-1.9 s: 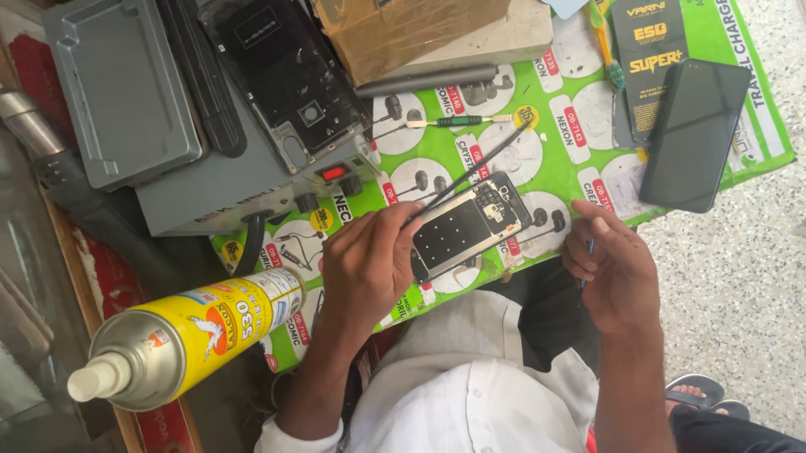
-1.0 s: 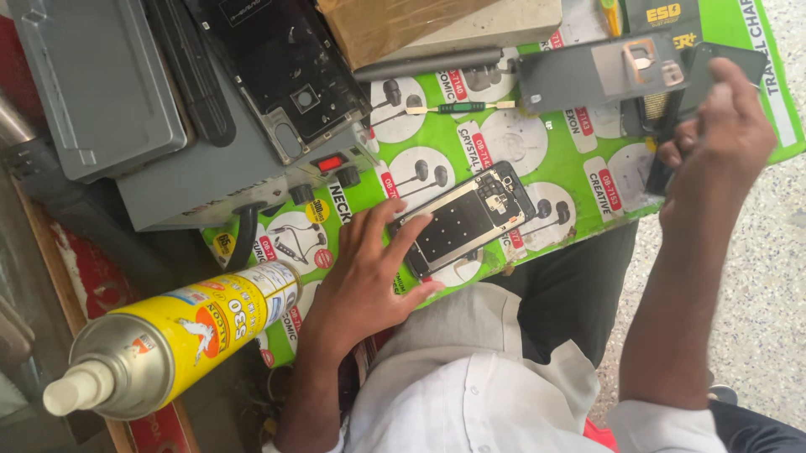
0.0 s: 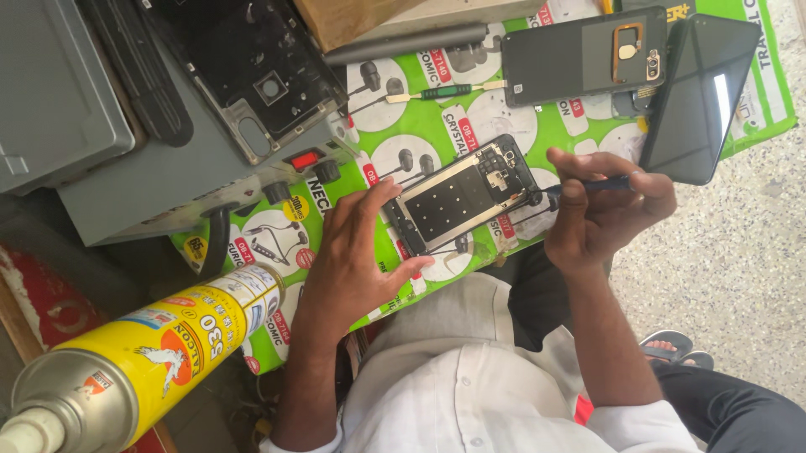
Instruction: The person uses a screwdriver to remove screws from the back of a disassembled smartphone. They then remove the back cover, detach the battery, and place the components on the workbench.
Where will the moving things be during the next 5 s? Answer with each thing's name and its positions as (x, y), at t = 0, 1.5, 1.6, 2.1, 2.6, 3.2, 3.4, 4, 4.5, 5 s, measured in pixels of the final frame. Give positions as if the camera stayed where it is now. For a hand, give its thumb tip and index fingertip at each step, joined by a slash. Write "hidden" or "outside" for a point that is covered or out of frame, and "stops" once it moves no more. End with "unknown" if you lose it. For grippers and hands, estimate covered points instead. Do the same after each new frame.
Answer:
opened smartphone body: (461, 198) (465, 192) (466, 190) (467, 188) (469, 183) (466, 184) (468, 185) (461, 189) (459, 189) (458, 197)
blue precision screwdriver: (592, 185) (562, 187) (575, 180) (567, 200) (567, 187) (568, 198) (569, 194) (564, 190) (571, 188) (546, 167)
left hand: (429, 263)/(392, 182) (427, 257)/(381, 173) (427, 255)/(381, 174) (425, 252)/(380, 172) (422, 243)/(388, 169) (420, 243)/(354, 161) (418, 243)/(346, 160) (414, 246)/(363, 169) (412, 246)/(362, 170) (416, 259)/(371, 178)
right hand: (570, 178)/(628, 175) (558, 196)/(598, 178) (554, 187)/(609, 170) (556, 200)/(610, 191) (561, 197)/(610, 181) (549, 199)/(608, 187) (555, 203)/(602, 192) (564, 198)/(610, 192) (573, 192)/(620, 186) (524, 170)/(587, 155)

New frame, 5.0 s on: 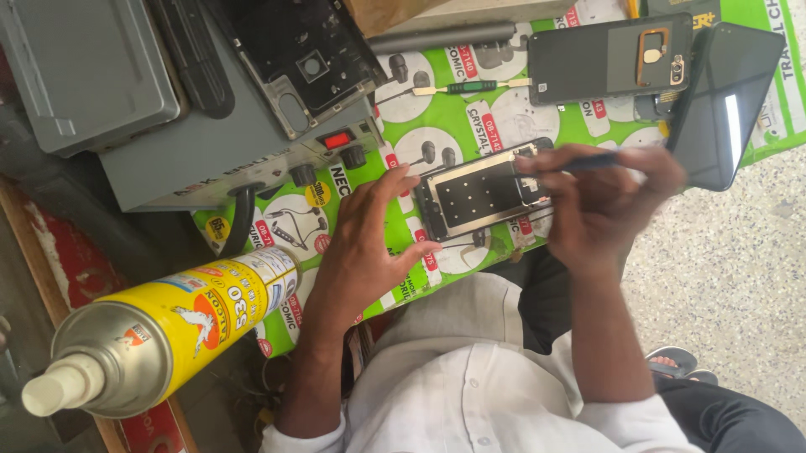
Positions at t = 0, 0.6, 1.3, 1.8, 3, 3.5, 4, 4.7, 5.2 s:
blue precision screwdriver: (576, 165) (460, 160) (454, 160) (425, 174) (448, 142) (458, 132) (457, 146) (462, 145) (459, 138)
left hand: (438, 250)/(404, 165) (435, 252)/(406, 174) (437, 252)/(405, 174) (440, 248)/(412, 173) (442, 243)/(422, 146) (445, 239)/(430, 141) (451, 235)/(440, 142) (450, 236)/(445, 143) (451, 240)/(449, 131)
right hand: (552, 168)/(619, 154) (462, 173)/(492, 147) (455, 170)/(482, 141) (437, 184)/(441, 176) (449, 151)/(474, 122) (452, 148)/(481, 114) (447, 170)/(477, 140) (461, 162)/(483, 143) (453, 156)/(476, 126)

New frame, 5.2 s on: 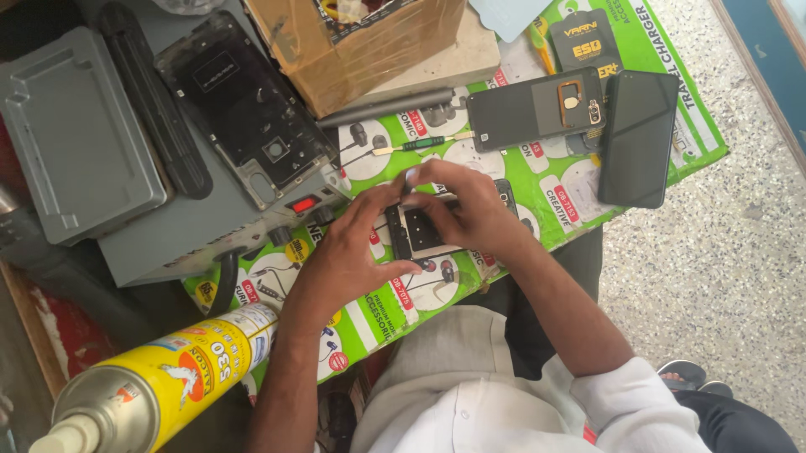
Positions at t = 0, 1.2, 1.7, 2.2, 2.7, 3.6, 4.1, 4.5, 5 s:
blue precision screwdriver: (405, 186) (426, 185) (437, 177) (416, 193) (415, 195) (401, 215) (403, 207) (413, 218) (412, 210)
left hand: (418, 275)/(400, 182) (416, 271)/(394, 188) (387, 214)/(388, 194) (378, 207)/(370, 164) (414, 270)/(394, 197) stops
right hand: (406, 201)/(415, 176) (422, 200)/(449, 166) (431, 193)/(463, 156) (416, 211)/(431, 173) (414, 213)/(426, 181) (408, 226)/(416, 213) (413, 222)/(417, 202) stops

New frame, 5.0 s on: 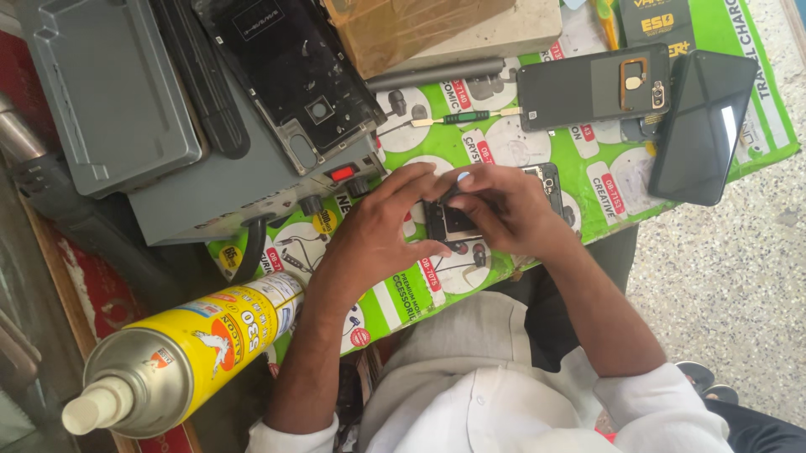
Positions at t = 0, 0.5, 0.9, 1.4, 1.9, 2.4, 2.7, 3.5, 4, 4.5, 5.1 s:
blue precision screwdriver: (453, 187) (455, 188) (454, 177) (490, 149) (487, 161) (460, 185) (458, 186) (456, 209) (472, 180) (487, 164) (466, 171)
left hand: (448, 257)/(438, 174) (439, 218)/(440, 191) (437, 209)/(435, 195) (440, 208)/(433, 198) (418, 185)/(426, 168) (442, 241)/(446, 204) (439, 243)/(439, 211) (439, 233)/(443, 206) (440, 225)/(435, 216) (426, 183)/(424, 165) (441, 235)/(435, 189)
right hand: (450, 204)/(460, 177) (446, 205)/(466, 172) (455, 195)/(468, 167) (488, 159)/(535, 122) (480, 174)/(521, 134) (458, 199)/(476, 166) (453, 203)/(472, 172) (449, 222)/(470, 197) (463, 202)/(496, 166) (475, 177)/(522, 145) (458, 194)/(490, 161)

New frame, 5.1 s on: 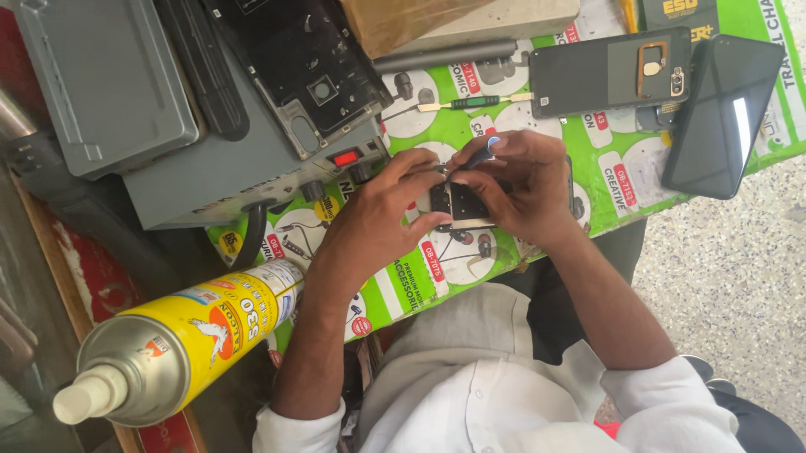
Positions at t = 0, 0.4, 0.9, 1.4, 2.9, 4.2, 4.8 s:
blue precision screwdriver: (476, 156) (460, 173) (453, 168) (451, 171) (458, 175) (486, 152) (480, 140)
left hand: (448, 223)/(443, 175) (446, 222)/(440, 169) (447, 223)/(445, 158) (449, 220)/(442, 157) (453, 221)/(436, 145) (446, 204)/(442, 172) (434, 184)/(434, 136)
right hand: (466, 180)/(502, 146) (439, 195)/(468, 172) (456, 183)/(464, 158) (457, 188)/(462, 156) (456, 192)/(466, 159) (480, 170)/(527, 132) (474, 161)/(511, 121)

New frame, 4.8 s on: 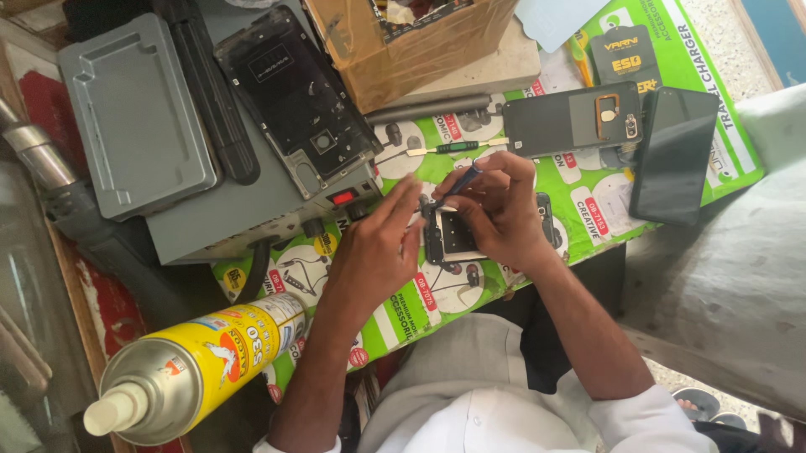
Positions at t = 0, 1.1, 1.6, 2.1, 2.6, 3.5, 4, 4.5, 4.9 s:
opened smartphone body: (487, 228) (485, 228) (481, 229) (465, 254) (479, 253) outside stops
blue precision screwdriver: (460, 184) (440, 202) (442, 199) (461, 191) (516, 155) hidden hidden hidden hidden
left hand: (422, 222)/(419, 181) (436, 244)/(425, 205) (448, 267)/(424, 203) (447, 274)/(429, 187) (451, 272)/(431, 203) (458, 385)/(455, 376) (409, 358)/(409, 334) (422, 399)/(418, 382) (457, 439)/(450, 422)
right hand: (456, 202)/(484, 167) (447, 218)/(462, 192) (447, 214)/(464, 185) (459, 204)/(486, 179) (506, 159)/(561, 136) (654, 351)/(649, 346) (646, 334)/(637, 335) (649, 323)/(639, 328) (640, 306)/(630, 314)

